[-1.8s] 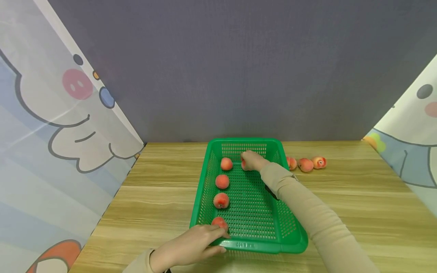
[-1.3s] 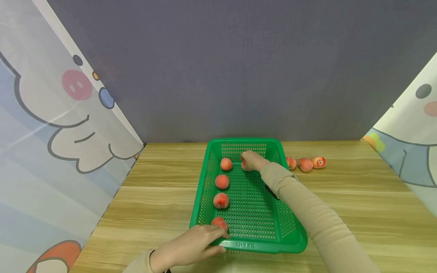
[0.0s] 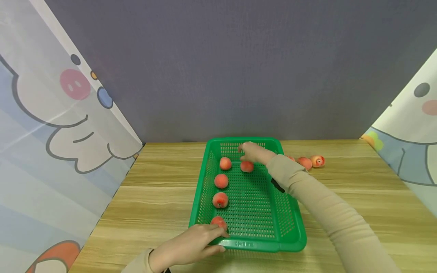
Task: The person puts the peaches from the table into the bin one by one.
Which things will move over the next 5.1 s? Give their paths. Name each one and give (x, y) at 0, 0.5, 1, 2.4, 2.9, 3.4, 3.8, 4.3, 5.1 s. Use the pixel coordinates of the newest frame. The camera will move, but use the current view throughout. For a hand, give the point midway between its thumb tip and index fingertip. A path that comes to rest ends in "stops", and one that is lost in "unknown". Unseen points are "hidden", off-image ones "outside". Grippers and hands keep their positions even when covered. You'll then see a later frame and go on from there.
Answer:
right hand: (239, 158) (243, 149) (252, 146) (288, 144) (287, 153) (286, 159) (289, 163) (283, 164) (283, 164)

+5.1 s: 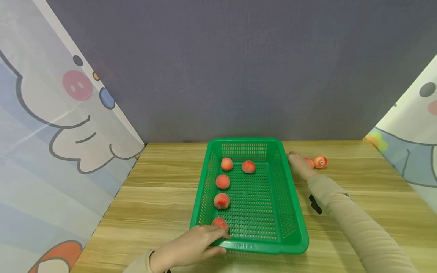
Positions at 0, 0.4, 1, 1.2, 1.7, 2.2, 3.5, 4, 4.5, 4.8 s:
red-pink peach: (291, 160) (291, 160) (292, 155) (292, 152) (292, 145) (286, 142) (249, 145) (241, 156) (239, 165) (239, 169)
right hand: (285, 165) (286, 162) (292, 156) (293, 153) (293, 147) (286, 143) (248, 149) (241, 161) (236, 166) (234, 169)

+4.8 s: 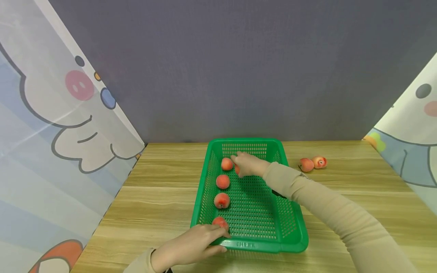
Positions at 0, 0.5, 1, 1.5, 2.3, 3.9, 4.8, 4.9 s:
red-pink peach: (240, 169) (241, 175) (242, 179) (243, 180) (245, 181) (249, 180) stops
right hand: (234, 169) (235, 175) (235, 176) (237, 180) (237, 179) (233, 170) (257, 152) (261, 151)

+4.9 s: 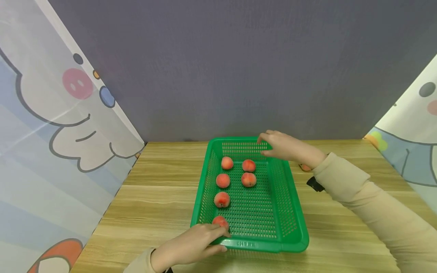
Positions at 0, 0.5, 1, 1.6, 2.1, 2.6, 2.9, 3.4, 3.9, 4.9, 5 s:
right hand: (261, 150) (280, 143) (293, 140) (305, 146) (305, 155) (302, 159) (305, 162) (307, 166) (307, 164) stops

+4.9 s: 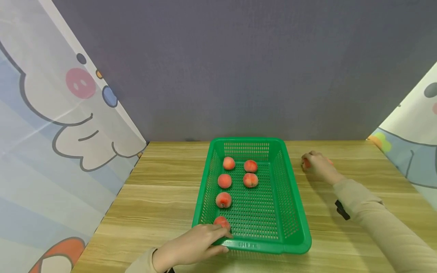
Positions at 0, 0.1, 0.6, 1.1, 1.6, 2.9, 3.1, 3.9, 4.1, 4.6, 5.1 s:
red-pink peach: (308, 163) (308, 162) (309, 158) (309, 153) (307, 151) (277, 153) (271, 157) (253, 175) (251, 182) (249, 189) (250, 196)
right hand: (309, 164) (308, 163) (307, 161) (309, 155) (306, 152) (277, 158) (270, 161) (251, 180) (250, 187) (244, 193) (242, 198)

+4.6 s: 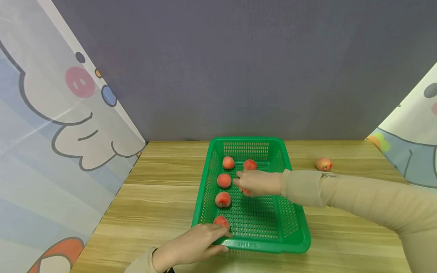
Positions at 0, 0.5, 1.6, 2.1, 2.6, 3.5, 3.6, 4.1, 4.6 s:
red-pink peach: (249, 189) (250, 195) (251, 199) stops
right hand: (244, 193) (242, 197) (241, 203) (241, 203) (242, 205) (243, 197) (246, 194) (257, 168) (279, 154)

